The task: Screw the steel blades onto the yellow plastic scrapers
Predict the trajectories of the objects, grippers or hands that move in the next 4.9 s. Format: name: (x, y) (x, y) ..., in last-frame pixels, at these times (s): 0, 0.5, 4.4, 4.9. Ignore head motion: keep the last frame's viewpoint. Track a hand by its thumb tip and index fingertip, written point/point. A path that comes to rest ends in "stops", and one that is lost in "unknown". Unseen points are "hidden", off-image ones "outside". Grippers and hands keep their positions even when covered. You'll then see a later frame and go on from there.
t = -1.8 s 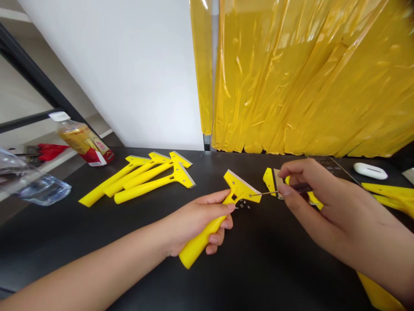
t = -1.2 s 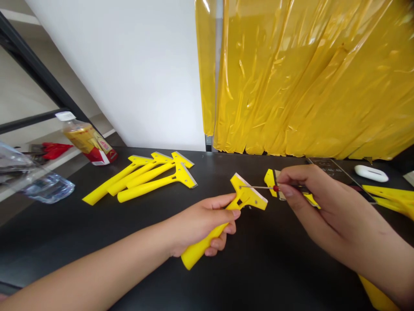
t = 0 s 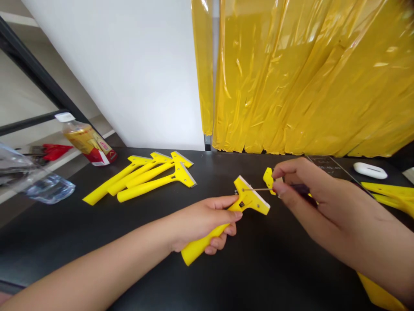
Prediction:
yellow plastic scraper: (223, 222) (223, 224) (225, 193) (274, 233)
steel scraper blade: (255, 190) (256, 193) (287, 184) (287, 184)
left hand: (244, 214)/(248, 207) (247, 216)/(249, 214) (220, 201)/(226, 181) (286, 251)/(279, 221)
right hand: (278, 191)/(273, 180) (281, 192)/(275, 182) (297, 176)/(316, 190) unknown

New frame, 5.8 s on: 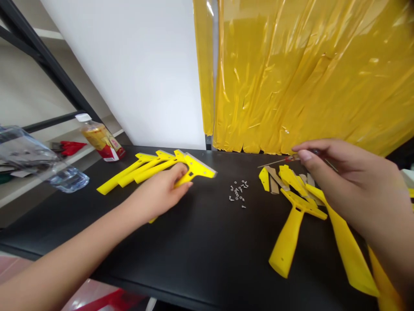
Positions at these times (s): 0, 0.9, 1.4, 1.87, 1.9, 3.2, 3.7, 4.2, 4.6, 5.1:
red-handled screwdriver: (291, 159) (273, 172) (263, 183) (261, 187) (262, 187) (267, 186) (266, 185) (265, 186) (270, 187) (268, 184)
yellow plastic scraper: (180, 181) (209, 198) (209, 198) (210, 201) stops
steel scraper blade: (202, 162) (237, 170) (237, 172) (239, 175) stops
left hand: (193, 183)/(189, 179) (233, 189)/(233, 183) (232, 192)/(232, 191) (233, 196)/(234, 193) (234, 197)/(235, 194) (233, 195)/(228, 195) stops
right hand: (302, 155)/(296, 154) (277, 172)/(271, 168) (270, 181)/(277, 191) (270, 187)/(260, 187) (269, 187)/(261, 186) (269, 185)/(263, 178) (268, 187)/(264, 178) (271, 185)/(267, 179) (270, 184)/(267, 179) (270, 184)/(265, 177)

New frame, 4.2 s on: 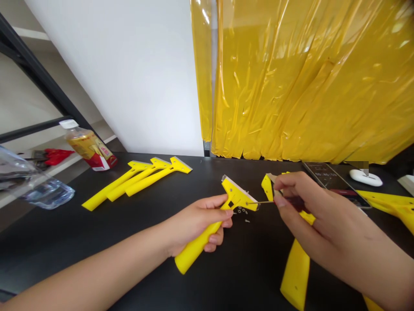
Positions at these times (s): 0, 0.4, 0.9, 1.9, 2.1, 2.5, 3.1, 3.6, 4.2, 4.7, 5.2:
red-handled screwdriver: (274, 201) (279, 202) (277, 199) (266, 205) (275, 202) (267, 197) (254, 185) (260, 178) (271, 164) (298, 186) hidden
yellow plastic scraper: (212, 226) (212, 226) (212, 225) (216, 232) (217, 233) (217, 231) (215, 228) (215, 228) (214, 229) (211, 222) (209, 222)
steel scraper blade: (242, 189) (241, 189) (242, 188) (250, 200) (253, 203) (253, 202) (249, 200) (258, 209) (257, 209) (268, 191) (276, 204)
left hand: (236, 213)/(233, 212) (236, 211)/(234, 208) (236, 212)/(232, 210) (244, 225)/(239, 225) (246, 227)/(239, 227) (244, 223)/(238, 221) (242, 219)/(234, 219) (240, 219)/(235, 218) (240, 219)/(235, 216) (233, 212)/(227, 211) (234, 211)/(226, 213)
right hand: (281, 200)/(275, 193) (280, 199)/(275, 192) (280, 200)/(273, 190) (280, 211)/(268, 206) (280, 204)/(270, 197) (272, 194)/(266, 190) (258, 178)/(248, 166) (254, 176)/(245, 164) (263, 173)/(263, 177) (275, 198)/(286, 209) unknown

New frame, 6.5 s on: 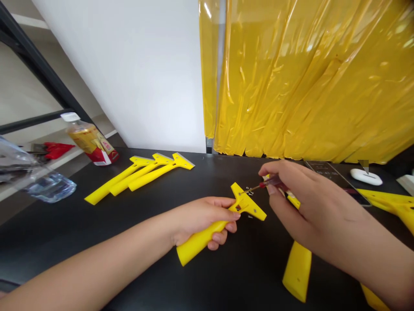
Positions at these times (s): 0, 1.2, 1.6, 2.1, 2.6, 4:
yellow plastic scraper: (219, 225) (231, 201) (231, 201) (234, 204) (231, 200) (226, 195)
left hand: (249, 218)/(241, 215) (226, 205)/(234, 186) (223, 205)/(233, 188) (225, 206)/(236, 189) (223, 203)/(233, 186) (219, 207)/(247, 194)
right hand: (273, 185)/(265, 179) (249, 199)/(261, 213) (246, 209)/(265, 221) (251, 205)/(265, 217) (249, 199)/(260, 211) (266, 198)/(276, 206)

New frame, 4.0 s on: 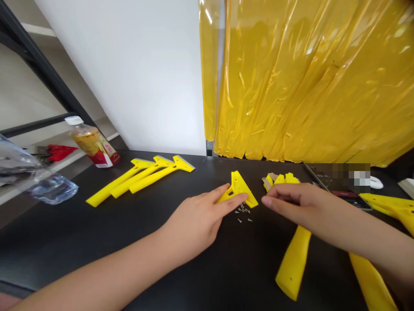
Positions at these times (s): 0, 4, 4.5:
yellow plastic scraper: (225, 198) hidden (388, 214)
yellow plastic scraper: (160, 174) (161, 174) (216, 225)
left hand: (218, 210)/(246, 198) (181, 174)/(182, 168) (210, 191)/(203, 188)
right hand: (264, 201)/(275, 209) (399, 186)/(370, 175) (299, 165)/(298, 176)

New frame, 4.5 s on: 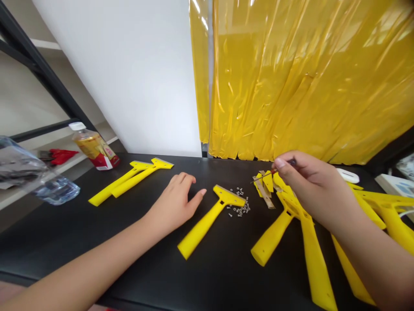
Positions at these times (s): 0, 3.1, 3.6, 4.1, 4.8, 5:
red-handled screwdriver: (279, 168) hidden hidden (260, 168) (256, 173) (243, 183)
yellow plastic scraper: (208, 219) (244, 207) (213, 219) (214, 217) (215, 221) (213, 221)
left hand: (203, 188)/(197, 186) (225, 177)/(245, 190) (229, 193)/(225, 196) (225, 193)/(222, 203) stops

